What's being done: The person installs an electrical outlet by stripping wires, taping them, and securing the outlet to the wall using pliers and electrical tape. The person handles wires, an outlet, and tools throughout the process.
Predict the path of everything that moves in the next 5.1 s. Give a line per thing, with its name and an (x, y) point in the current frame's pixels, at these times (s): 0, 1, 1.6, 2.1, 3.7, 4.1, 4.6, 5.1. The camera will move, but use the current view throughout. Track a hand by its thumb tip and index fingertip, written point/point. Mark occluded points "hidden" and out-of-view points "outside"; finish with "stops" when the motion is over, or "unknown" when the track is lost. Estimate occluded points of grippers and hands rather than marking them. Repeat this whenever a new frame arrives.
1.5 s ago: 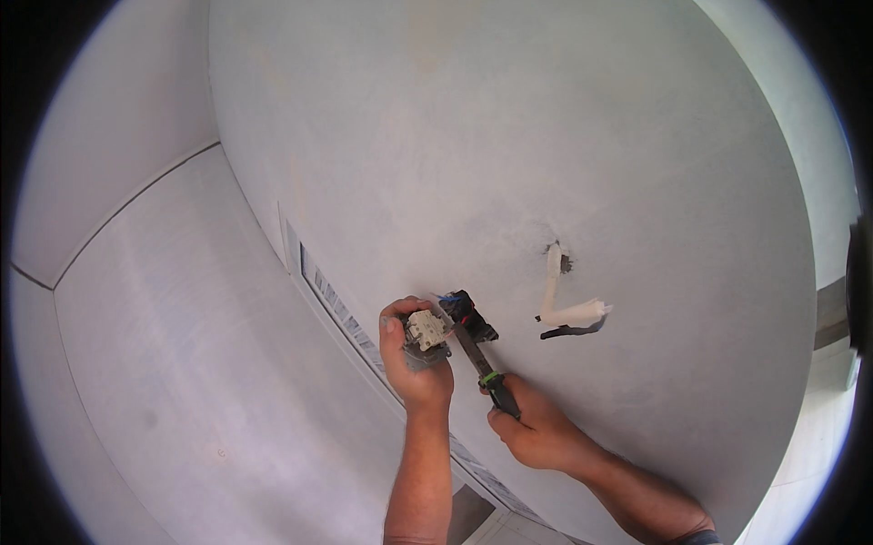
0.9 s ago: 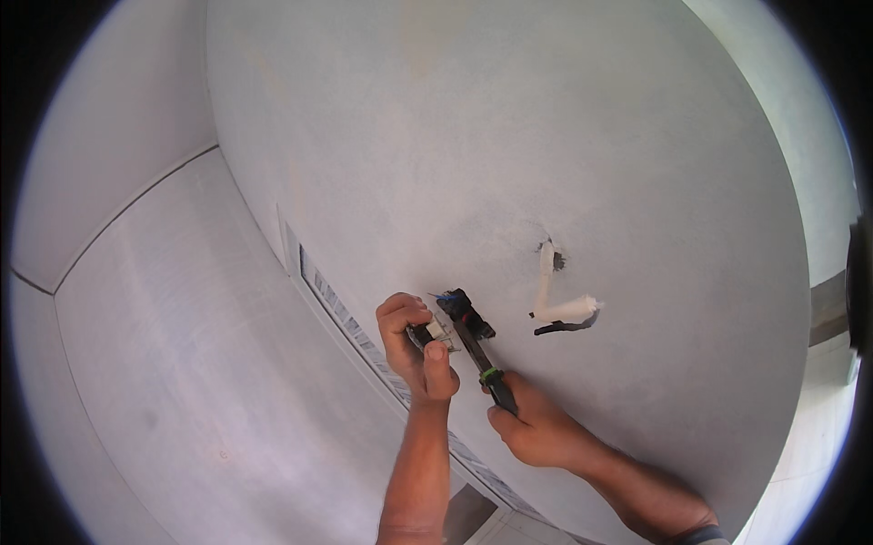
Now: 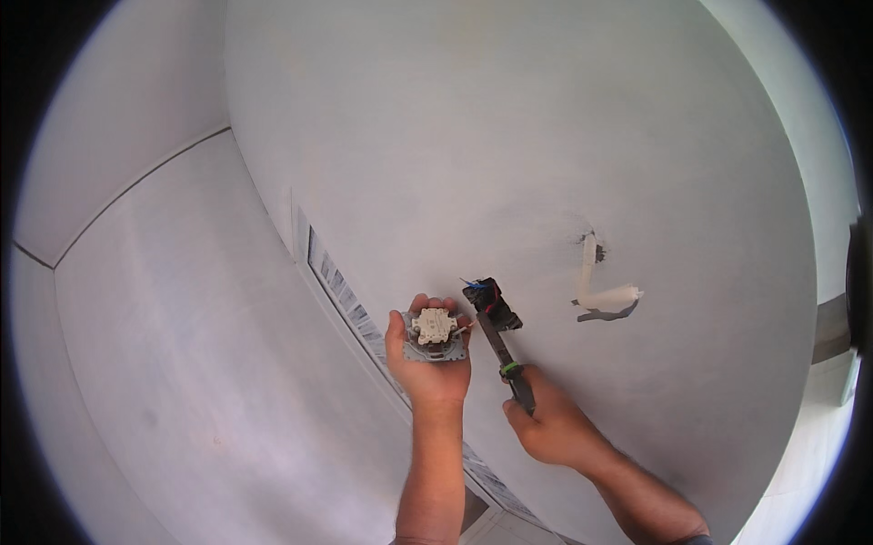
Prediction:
green and black pliers: (509, 368) (520, 364) (524, 419) outside outside (477, 421) (488, 361) (504, 376)
white outlet module with metal frame: (435, 332) (412, 366) (519, 508) outside hidden hidden hidden hidden
red electrical wire: (488, 308) (488, 308) (488, 308) (488, 308) (488, 308) (488, 308) (500, 308) (511, 309)
left hand: (391, 313)/(422, 298) (370, 350)/(404, 324) (515, 492)/(536, 494) outside (479, 446)/(476, 437) (435, 299)/(428, 287) (452, 297)/(442, 284) (494, 303)/(490, 296)
right hand: (509, 404)/(511, 378) (518, 403)/(513, 383) (515, 453)/(526, 444) outside outside (459, 463)/(475, 421) (477, 393)/(486, 361) (494, 412)/(503, 394)

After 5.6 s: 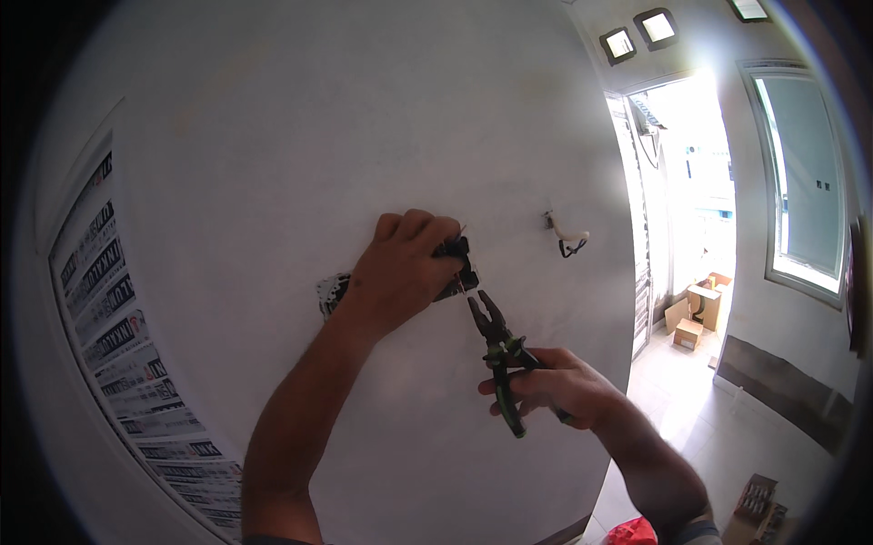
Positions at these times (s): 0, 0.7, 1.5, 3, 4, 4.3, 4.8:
green and black pliers: (503, 349) (480, 345) (496, 349) (500, 340) (490, 350) (518, 329) (500, 347)
right hand: (517, 381)/(495, 367) (502, 373)/(456, 362) (511, 381)/(479, 368) (508, 373)/(506, 357) (501, 384)/(470, 377) (549, 359)/(546, 338) (511, 378)/(504, 368)

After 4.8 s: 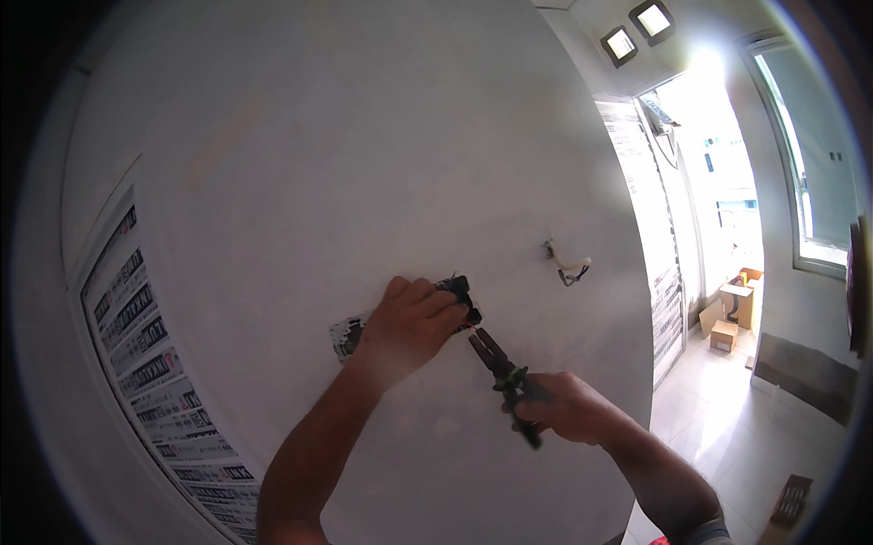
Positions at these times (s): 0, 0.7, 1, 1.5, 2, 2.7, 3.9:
right hand: (518, 408)/(515, 397) (527, 403)/(497, 395) (531, 409)/(497, 398) (531, 403)/(494, 396) (528, 410)/(516, 393) (528, 402)/(515, 398) (510, 419)/(493, 417)

